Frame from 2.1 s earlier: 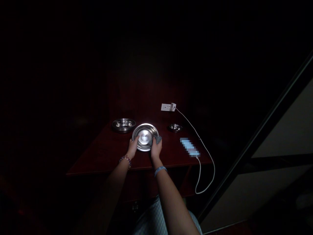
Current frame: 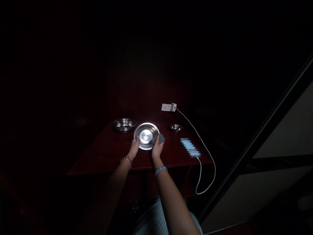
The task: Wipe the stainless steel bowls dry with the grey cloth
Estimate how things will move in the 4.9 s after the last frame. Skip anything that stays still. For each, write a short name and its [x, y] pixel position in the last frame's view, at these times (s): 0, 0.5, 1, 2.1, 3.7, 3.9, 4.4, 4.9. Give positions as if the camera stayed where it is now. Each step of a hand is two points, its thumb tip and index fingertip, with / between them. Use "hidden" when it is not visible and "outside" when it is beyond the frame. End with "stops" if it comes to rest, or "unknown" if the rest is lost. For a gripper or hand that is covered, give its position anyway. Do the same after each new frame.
grey cloth: [160, 138] [161, 138] [160, 136] [150, 136] [146, 140] [153, 135] [146, 138] [142, 142]
right hand: [159, 136]/[159, 136] [158, 140]/[163, 138] [157, 139]/[162, 135] [149, 141]/[151, 133] [150, 140]/[146, 138] [153, 139]/[154, 134] [148, 141]/[146, 135] [145, 142]/[141, 139]

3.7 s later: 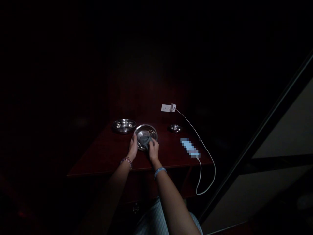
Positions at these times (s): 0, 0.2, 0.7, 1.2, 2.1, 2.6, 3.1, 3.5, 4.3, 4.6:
grey cloth: [146, 140] [153, 136] [146, 138] [142, 143] [154, 137] stops
left hand: [134, 133]/[137, 132] [132, 133]/[135, 130] [133, 133]/[135, 131] [133, 133]/[135, 131] [130, 133]/[133, 130] [130, 133]/[134, 130] [132, 132]/[136, 131] [132, 133]/[136, 130] [136, 133]/[137, 131] [140, 136]/[140, 134]
right hand: [150, 140]/[146, 139] [153, 139]/[153, 135] [148, 141]/[146, 136] [145, 142]/[141, 140] [157, 138]/[154, 137] [151, 138]/[151, 139] [151, 138]/[153, 140] stops

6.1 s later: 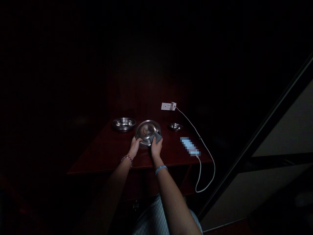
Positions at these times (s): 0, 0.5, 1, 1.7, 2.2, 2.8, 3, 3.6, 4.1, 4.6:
left hand: [142, 139]/[142, 135] [141, 134]/[140, 131] [142, 135]/[141, 131] [142, 135]/[140, 131] [140, 134]/[138, 130] [140, 134]/[139, 131] [140, 134]/[139, 131] [140, 134]/[139, 131] [138, 133]/[138, 131] [137, 133]/[138, 131]

